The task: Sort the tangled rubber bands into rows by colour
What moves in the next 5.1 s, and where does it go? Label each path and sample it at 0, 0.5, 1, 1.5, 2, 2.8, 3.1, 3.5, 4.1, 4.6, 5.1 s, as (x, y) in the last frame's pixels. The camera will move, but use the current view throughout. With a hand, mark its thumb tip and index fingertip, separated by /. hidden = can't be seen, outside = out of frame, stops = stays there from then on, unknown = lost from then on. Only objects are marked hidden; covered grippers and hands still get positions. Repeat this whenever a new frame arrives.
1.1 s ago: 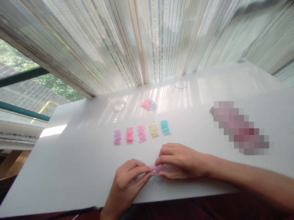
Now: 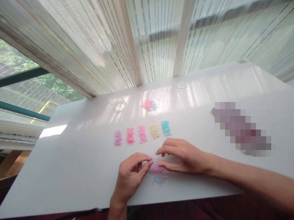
teal rubber band: (153, 161) (156, 160) (156, 159) (156, 159) (156, 160) (155, 159) (155, 160) (156, 160) (167, 126) (167, 124) hidden
left hand: (150, 162)/(152, 162) (152, 162)/(153, 162) (151, 161)/(153, 160) (152, 162)/(154, 162) (150, 162)/(152, 162) (150, 162)/(152, 163) (151, 162)/(154, 163) (152, 163)/(155, 164) (150, 162)/(152, 159) (149, 162)/(152, 161) (151, 172)/(155, 169)
right hand: (160, 164)/(158, 158) (161, 158)/(161, 161) (160, 159)/(159, 161) (160, 160)/(159, 160) (160, 157)/(160, 160) (160, 158)/(159, 160) (160, 161)/(158, 159) (160, 159)/(160, 161) (170, 127)/(170, 128) (172, 126)/(170, 128) (162, 168)/(160, 164)

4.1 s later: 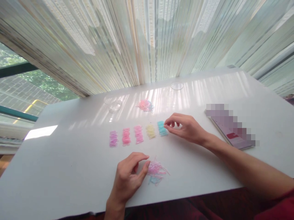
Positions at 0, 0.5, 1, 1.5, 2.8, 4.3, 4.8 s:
left hand: (146, 162)/(149, 159) (146, 162)/(148, 161) (147, 172)/(151, 169) (145, 174)/(148, 170) (149, 163)/(152, 161) (149, 163)/(151, 163) (151, 164)/(150, 161)
right hand: (166, 127)/(166, 128) (168, 126)/(166, 128) (158, 168)/(156, 164) (158, 173)/(156, 168) (157, 162)/(159, 164) (156, 165)/(154, 160) (157, 160)/(157, 162)

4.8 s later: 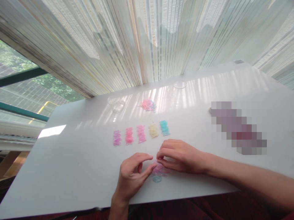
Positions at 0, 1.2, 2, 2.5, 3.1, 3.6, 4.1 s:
pink rubber band: (156, 160) (155, 160) (154, 160) (139, 138) hidden hidden hidden
left hand: (153, 163)/(153, 160) (150, 163)/(152, 163) (150, 162)/(152, 162) (135, 140)/(137, 140) (143, 163)/(146, 156) (147, 169)/(151, 168) (147, 171)/(151, 171)

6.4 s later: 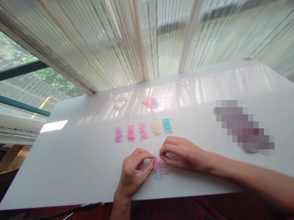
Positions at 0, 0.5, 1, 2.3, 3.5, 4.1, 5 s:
pink rubber band: (158, 158) (158, 158) (129, 138) hidden hidden hidden hidden
left hand: (153, 159)/(154, 159) (152, 159)/(154, 159) (126, 139)/(127, 139) (110, 141)/(112, 140) (154, 159)/(156, 158) (152, 158)/(154, 159) (150, 156)/(152, 157)
right hand: (163, 154)/(162, 159) (163, 153)/(163, 158) (164, 154)/(162, 156) (163, 154)/(165, 158) (161, 161)/(160, 158) (161, 153)/(162, 155) (162, 152)/(162, 155)

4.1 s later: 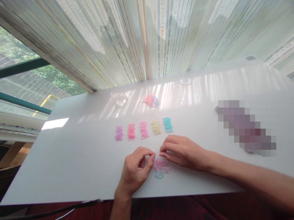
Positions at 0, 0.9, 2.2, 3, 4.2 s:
pink rubber band: (157, 154) (157, 153) (129, 136) (142, 131) hidden
left hand: (152, 156)/(155, 158) (151, 155)/(153, 156) (126, 138)/(128, 137) (139, 133)/(141, 132) (154, 164)/(157, 165)
right hand: (162, 152)/(162, 154) (163, 151)/(162, 154) (163, 151)/(162, 154) (163, 152)/(163, 155) (160, 165)/(161, 163)

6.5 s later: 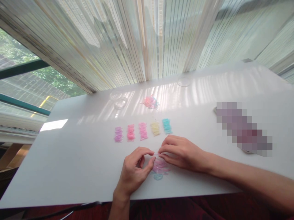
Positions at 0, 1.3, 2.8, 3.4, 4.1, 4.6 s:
left hand: (152, 157)/(153, 156) (151, 156)/(153, 156) (153, 164)/(157, 163) (153, 161)/(157, 162) (151, 159)/(154, 159) (152, 159)/(154, 158)
right hand: (161, 154)/(159, 155) (162, 153)/(159, 155) (162, 164)/(164, 163) (162, 160)/(162, 161) (161, 157)/(161, 158) (161, 157)/(160, 157)

